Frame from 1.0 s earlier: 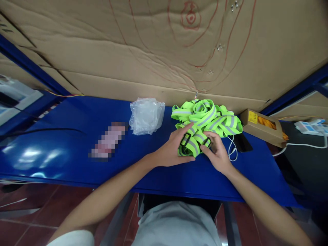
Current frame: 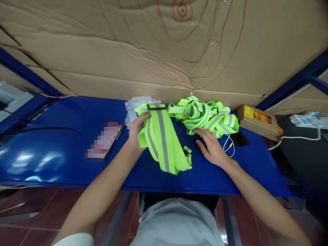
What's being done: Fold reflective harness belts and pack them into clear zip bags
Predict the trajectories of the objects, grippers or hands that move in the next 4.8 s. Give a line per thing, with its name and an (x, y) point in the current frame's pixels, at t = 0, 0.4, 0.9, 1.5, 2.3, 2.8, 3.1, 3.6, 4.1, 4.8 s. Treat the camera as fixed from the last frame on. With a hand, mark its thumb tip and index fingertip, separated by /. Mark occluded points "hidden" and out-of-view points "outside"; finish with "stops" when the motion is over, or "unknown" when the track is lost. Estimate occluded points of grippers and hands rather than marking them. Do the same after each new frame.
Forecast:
neon green reflective harness belt: (163, 139) (176, 156) (179, 154) (179, 155) (182, 161) (186, 164) (186, 170) (179, 166) (181, 153) (186, 148)
neon green reflective harness belt: (198, 113) (193, 112) (193, 108) (218, 118) stops
left hand: (153, 114)/(159, 115) (179, 134)/(177, 126) (180, 135)/(179, 125) (178, 133)/(175, 123) (185, 143)/(190, 128) (182, 147)/(191, 132) (186, 156)/(190, 150) (177, 135)/(180, 129) (165, 118)/(166, 118) (179, 160)/(187, 149)
right hand: (198, 142)/(194, 131) (198, 139)/(194, 126) (195, 119)/(191, 114) (233, 103)/(244, 94) (188, 138)/(189, 127) (197, 148)/(190, 149) (192, 152)/(188, 154) (184, 157)/(185, 144) (196, 142)/(195, 131) (202, 132)/(205, 122)

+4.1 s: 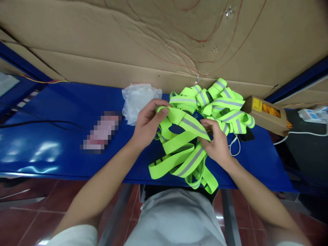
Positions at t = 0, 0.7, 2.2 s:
neon green reflective harness belt: (184, 147) (189, 142) (185, 130)
left hand: (168, 108)/(169, 107) (182, 154)/(190, 142) (173, 143)/(179, 136)
right hand: (200, 136)/(200, 124) (207, 125)/(211, 114) (193, 148)/(194, 131)

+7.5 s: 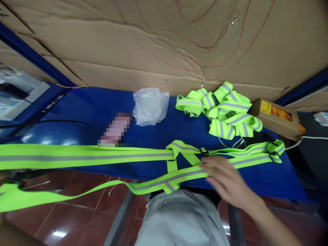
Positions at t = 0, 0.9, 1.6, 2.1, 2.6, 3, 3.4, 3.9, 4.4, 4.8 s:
neon green reflective harness belt: (172, 166) hidden (194, 162) (193, 162) (193, 163) (194, 165) (191, 163) (191, 160) (190, 167) (198, 175)

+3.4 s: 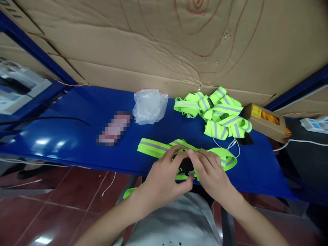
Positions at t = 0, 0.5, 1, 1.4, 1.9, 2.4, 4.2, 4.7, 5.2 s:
neon green reflective harness belt: (186, 159) (185, 158) (184, 163) (191, 169) (191, 169) (192, 169) (195, 185) (187, 170) (196, 155)
left hand: (187, 175)/(191, 155) (188, 172)/(190, 158) (173, 161)/(176, 154) (175, 170)/(187, 169) (176, 170)/(187, 169) (172, 169)/(185, 168) (140, 174)/(144, 160) (151, 142)/(145, 126) (194, 151)/(199, 138)
right hand: (199, 165)/(189, 151) (203, 162)/(193, 147) (214, 161)/(208, 155) (210, 180)/(215, 178) (212, 180)/(217, 179) (213, 179)/(222, 178) (232, 163)/(192, 143) (227, 152)/(176, 166) (224, 121)/(206, 116)

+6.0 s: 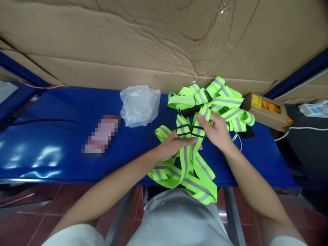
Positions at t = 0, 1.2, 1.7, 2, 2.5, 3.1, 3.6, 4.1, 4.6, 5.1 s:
left hand: (200, 139)/(199, 138) (198, 156)/(203, 158) (196, 157)/(205, 130) (209, 145)/(208, 137) (203, 147)/(203, 140) (207, 158)/(207, 151) (200, 154)/(204, 151) (202, 153)/(205, 151) (201, 166)/(208, 170) (204, 162)/(209, 161)
right hand: (197, 116)/(194, 120) (201, 117)/(199, 111) (205, 130)/(192, 124) (194, 130)/(189, 120) (201, 118)/(209, 132) (201, 116)/(199, 120) (194, 125)/(186, 128) (186, 136)/(187, 126) (191, 129)/(186, 125) (186, 151)/(180, 128)

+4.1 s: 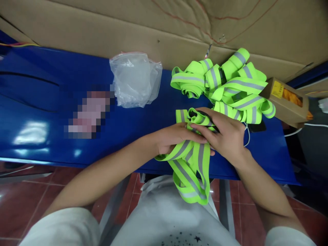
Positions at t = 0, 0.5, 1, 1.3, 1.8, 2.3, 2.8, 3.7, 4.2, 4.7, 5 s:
neon green reflective harness belt: (191, 154) (197, 148) (195, 157) (220, 167) (205, 128) (206, 122) (208, 127) (213, 123) (218, 129) (260, 132) (265, 143)
left hand: (213, 147)/(214, 145) (210, 162)/(216, 166) (213, 158)/(218, 156) (231, 200)/(239, 201) (175, 149)/(167, 132) (158, 151)/(153, 133) (156, 135)/(153, 131) (144, 139)/(150, 129) (154, 154)/(153, 126) (235, 157)/(235, 138) (194, 177)/(202, 182)
right hand: (194, 125)/(196, 111) (202, 116)/(195, 110) (192, 143)/(187, 114) (219, 140)/(212, 114) (249, 102)/(241, 102) (251, 93)/(242, 92) (258, 95)/(247, 94) (261, 97)/(249, 96) (256, 109)/(252, 95) unknown

